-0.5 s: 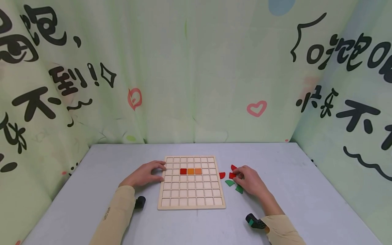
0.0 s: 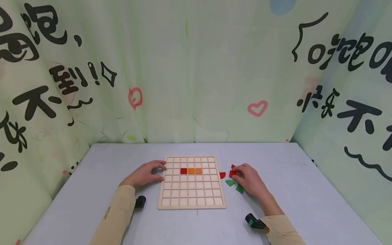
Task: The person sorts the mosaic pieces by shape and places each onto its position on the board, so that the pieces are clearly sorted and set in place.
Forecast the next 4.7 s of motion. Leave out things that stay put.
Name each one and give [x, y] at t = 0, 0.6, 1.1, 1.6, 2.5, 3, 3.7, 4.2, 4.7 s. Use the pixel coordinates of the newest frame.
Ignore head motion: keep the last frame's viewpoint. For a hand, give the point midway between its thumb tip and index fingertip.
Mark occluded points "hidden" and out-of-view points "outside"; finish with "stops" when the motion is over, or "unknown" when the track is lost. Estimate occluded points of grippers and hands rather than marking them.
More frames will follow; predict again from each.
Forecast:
red square tile: [232, 174] [228, 169] [220, 168] [213, 171] [206, 171] stops
right hand: [237, 173] [232, 168] [225, 167] [218, 169] [211, 169] stops

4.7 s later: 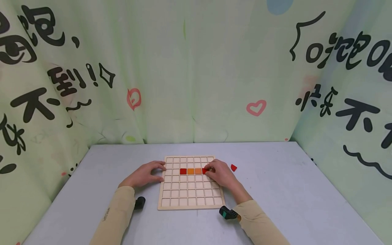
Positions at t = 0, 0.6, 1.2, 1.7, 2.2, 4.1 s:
right hand: [210, 170] [210, 169] [210, 170] [210, 169] [220, 166] [236, 182]

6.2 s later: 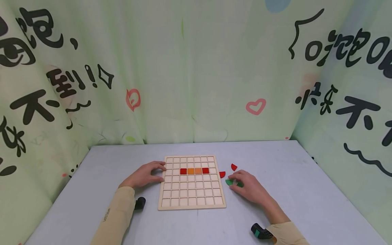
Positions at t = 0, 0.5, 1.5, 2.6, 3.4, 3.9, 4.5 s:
green quarter-circle tile: [229, 182] [229, 181] [205, 174] [183, 177] stops
right hand: [233, 181] [235, 180] [209, 174] [189, 178] stops

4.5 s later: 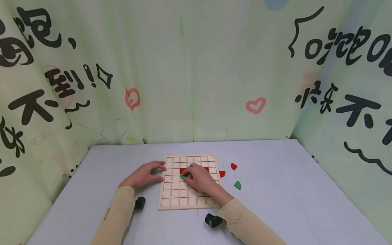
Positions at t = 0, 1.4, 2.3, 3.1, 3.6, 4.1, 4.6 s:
right hand: [189, 176] [195, 173] [235, 174] [242, 181] [241, 184] [243, 182] [237, 184]

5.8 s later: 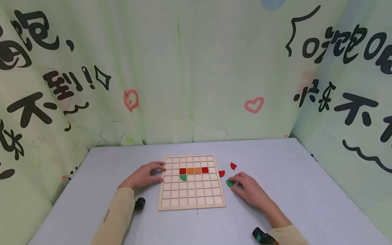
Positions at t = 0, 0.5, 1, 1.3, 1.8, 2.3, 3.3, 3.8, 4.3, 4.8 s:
green quarter-circle tile: [230, 183] [230, 183] [230, 183] [229, 182] [227, 180] [215, 178] [191, 178] stops
right hand: [234, 182] [234, 183] [234, 182] [233, 181] [230, 180] [219, 178] [197, 178] stops

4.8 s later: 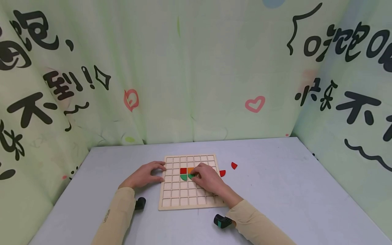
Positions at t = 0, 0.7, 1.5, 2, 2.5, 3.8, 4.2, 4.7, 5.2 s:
right hand: [197, 175] [197, 175] [198, 175] [198, 175] [202, 171] [234, 167] [230, 170] stops

